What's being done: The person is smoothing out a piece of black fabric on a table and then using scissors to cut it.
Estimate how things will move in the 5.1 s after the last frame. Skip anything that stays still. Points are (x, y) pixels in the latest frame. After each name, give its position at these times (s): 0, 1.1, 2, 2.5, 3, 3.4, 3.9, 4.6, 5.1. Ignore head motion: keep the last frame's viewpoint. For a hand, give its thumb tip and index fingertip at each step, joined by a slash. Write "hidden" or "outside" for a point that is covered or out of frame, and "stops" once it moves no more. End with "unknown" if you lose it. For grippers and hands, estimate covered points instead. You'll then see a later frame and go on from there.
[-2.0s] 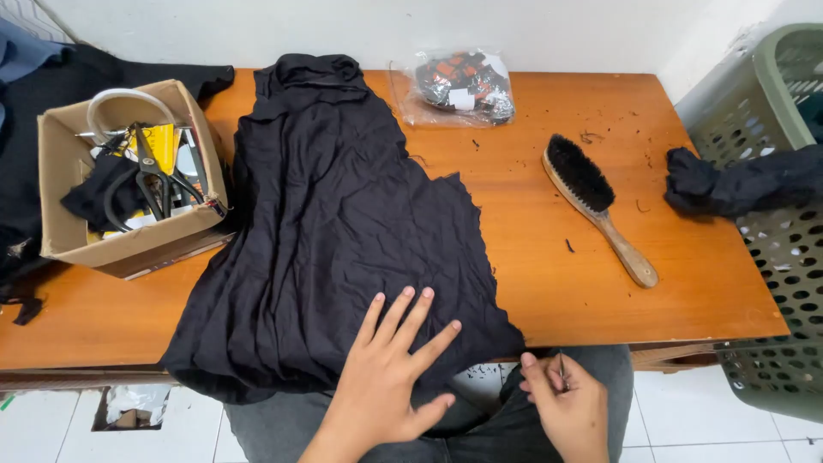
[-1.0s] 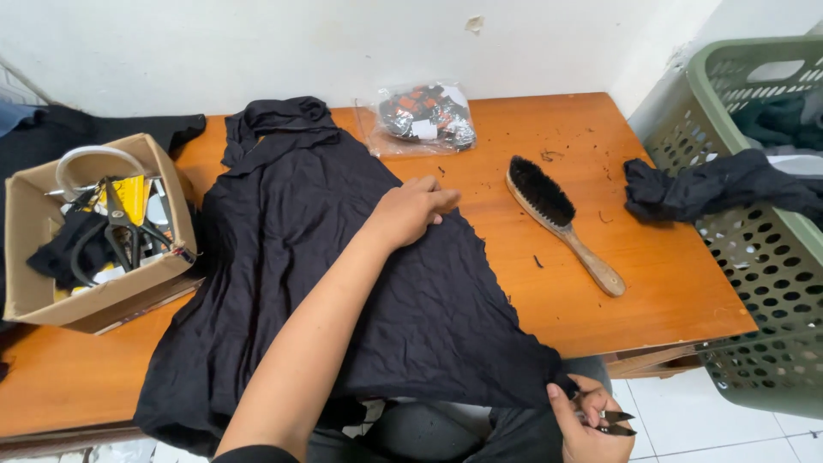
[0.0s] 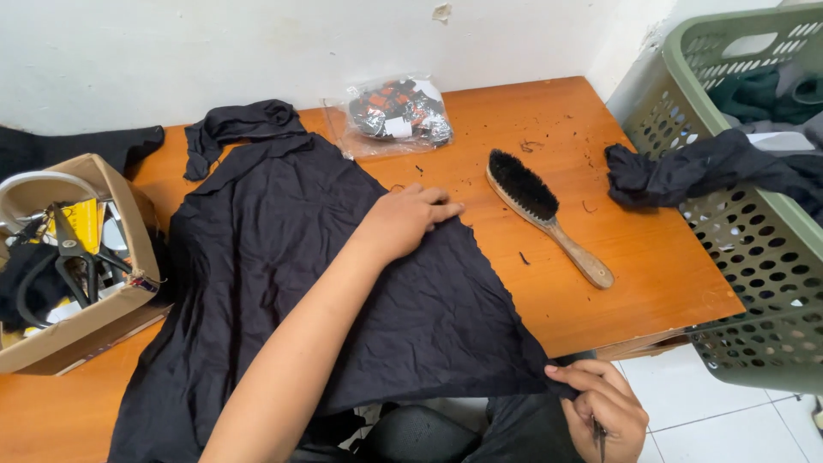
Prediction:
small thread snips: (599, 435) (584, 384) (618, 366) (505, 323) (541, 344) (540, 264) (561, 275) stops
left hand: (428, 217)/(463, 208) (412, 263)/(413, 223) (402, 217)/(406, 185) (398, 215)/(401, 180) (391, 212)/(391, 178) (387, 213)/(388, 178) (390, 211)/(390, 175) (382, 212)/(380, 172) (376, 213)/(374, 176)
right hand: (570, 385)/(595, 431) (548, 366)/(575, 396) (563, 354)/(595, 385) (488, 305)/(520, 319) (510, 332)/(543, 345) (524, 274)/(554, 273) (497, 350)/(488, 293) (255, 310)/(253, 279) (70, 298)/(74, 262)

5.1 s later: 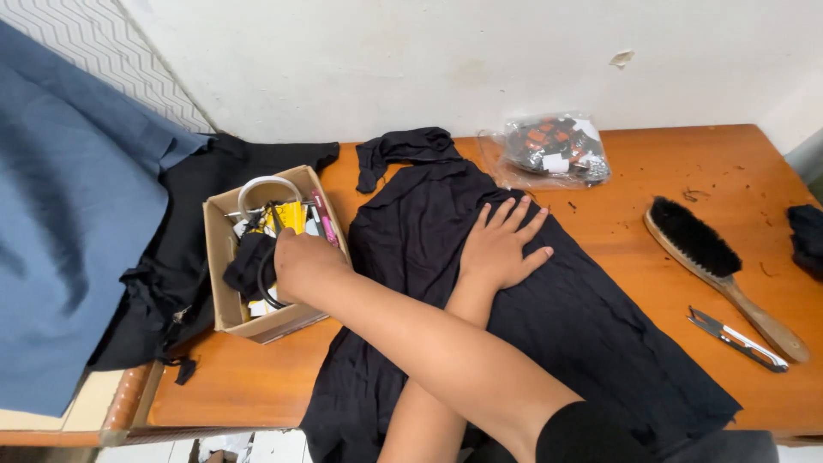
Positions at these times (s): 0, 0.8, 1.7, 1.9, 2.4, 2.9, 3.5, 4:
large black-handled scissors: (279, 252) outside outside outside outside outside outside outside
left hand: (550, 248)/(545, 212) (566, 255)/(563, 204) outside/(800, 415) outside/(780, 415) outside/(779, 410) outside/(777, 406) outside/(782, 413) outside/(777, 408)
right hand: (291, 286)/(294, 256) outside outside outside outside outside outside outside

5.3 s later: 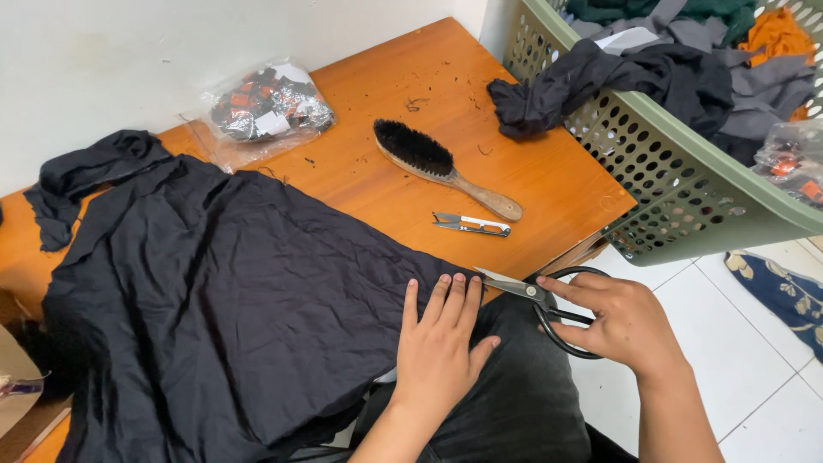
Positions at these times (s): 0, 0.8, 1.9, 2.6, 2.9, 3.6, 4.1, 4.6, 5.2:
large black-handled scissors: (545, 298) (535, 295) (534, 297) (532, 295) (534, 293) (532, 306) (536, 312) (530, 310) (540, 310)
left hand: (500, 338)/(475, 280) (497, 337)/(482, 285) (494, 341)/(483, 289) (492, 341)/(480, 290) (502, 345)/(471, 281) (459, 325)/(472, 298) (474, 332)/(472, 304) (486, 336)/(471, 300) (479, 327)/(455, 289)
right hand: (549, 320)/(540, 282) (540, 315)/(528, 280) (539, 315)/(529, 282) (537, 316)/(525, 279) (550, 317)/(529, 276) (539, 322)/(528, 286) (541, 328)/(532, 296) (536, 325)/(525, 294) (548, 326)/(535, 295)

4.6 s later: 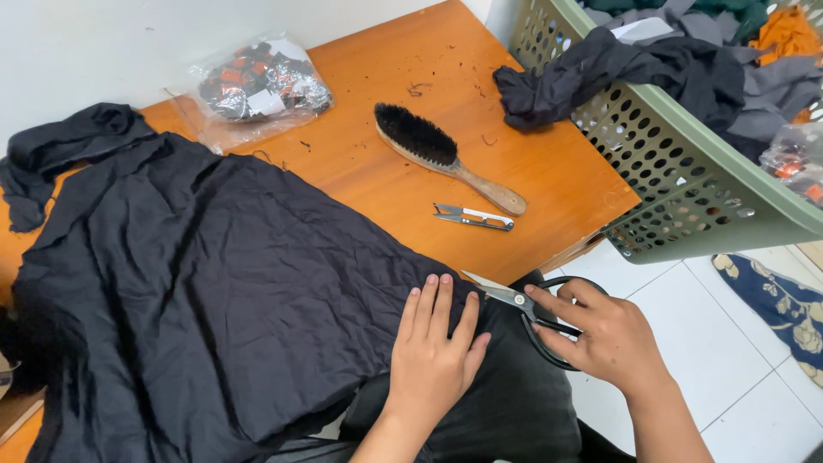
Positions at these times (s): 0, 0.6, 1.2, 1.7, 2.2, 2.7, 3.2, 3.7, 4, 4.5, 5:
large black-handled scissors: (534, 307) (544, 308) (554, 311) (545, 306) (544, 302) (535, 300) (537, 302) (534, 305) (538, 303) (538, 310) (525, 303)
left hand: (488, 334)/(475, 297) (483, 325)/(459, 285) (454, 292)/(449, 288) (458, 292)/(450, 285) (458, 294)/(449, 285) (471, 300)/(459, 293) (475, 310)/(465, 302) (470, 311)/(468, 302) (472, 315)/(464, 288) (456, 301)/(454, 286) (454, 298)/(458, 298)
right hand: (539, 323)/(529, 291) (550, 324)/(539, 292) (562, 329)/(553, 297) (551, 322)/(542, 290) (552, 317)/(541, 286) (539, 316)/(529, 283) (536, 322)/(530, 282) (534, 319)/(529, 286) (538, 318)/(533, 284) (539, 325)/(533, 292) (525, 321)/(521, 284)

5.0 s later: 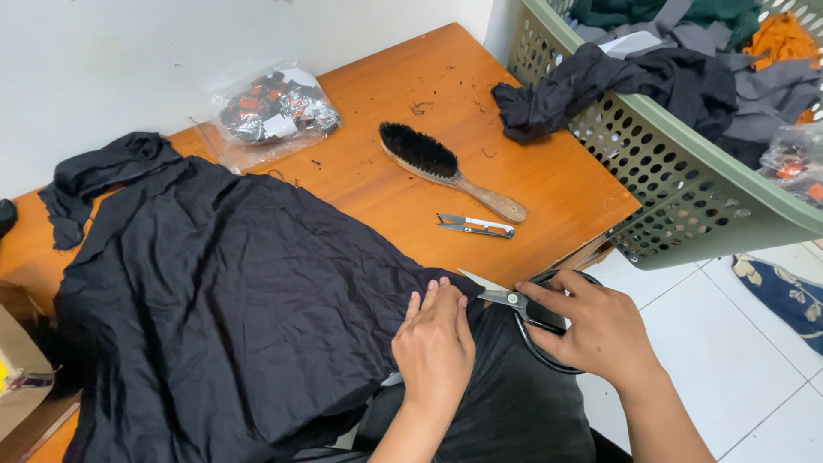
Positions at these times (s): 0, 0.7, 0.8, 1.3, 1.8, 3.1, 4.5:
left hand: (455, 301)/(460, 301) (486, 317)/(484, 292) (486, 318)/(484, 295) (472, 301)/(429, 261) (489, 308)/(430, 259) (495, 317)/(475, 293) (469, 286)/(402, 255)

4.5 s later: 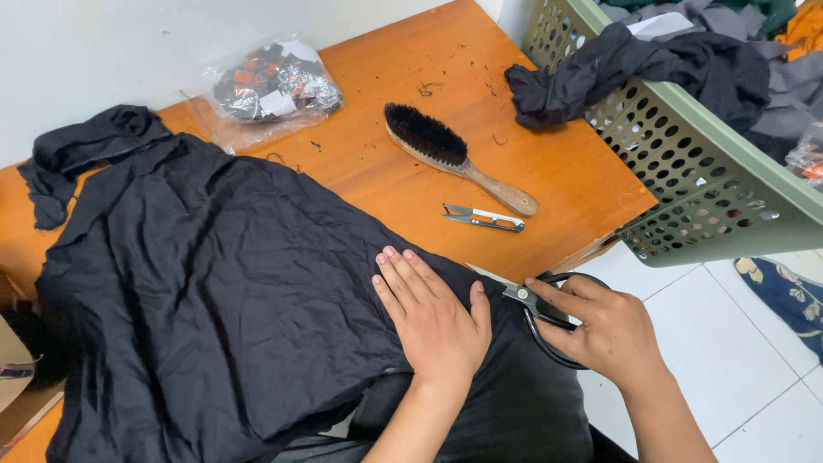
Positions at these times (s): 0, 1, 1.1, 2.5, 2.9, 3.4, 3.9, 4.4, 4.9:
large piece of black fabric: (213, 288) (212, 290) (210, 290) (206, 297) (197, 301) stops
large black-handled scissors: (536, 302) (537, 317) (535, 323) (525, 332) (518, 348) (505, 339) (500, 334) (496, 330) (494, 328)
left hand: (476, 283)/(406, 250) (476, 294)/(405, 258) (475, 299)/(405, 262) (476, 334)/(429, 284) (441, 354)/(453, 321) (435, 350)/(451, 323) stops
right hand: (541, 314)/(533, 283) (540, 333)/(533, 297) (540, 339)/(535, 302) (529, 347)/(523, 310) (520, 360)/(513, 323) (507, 356)/(502, 316) (498, 347)/(499, 311) (497, 342)/(495, 307) (495, 340)/(493, 304)

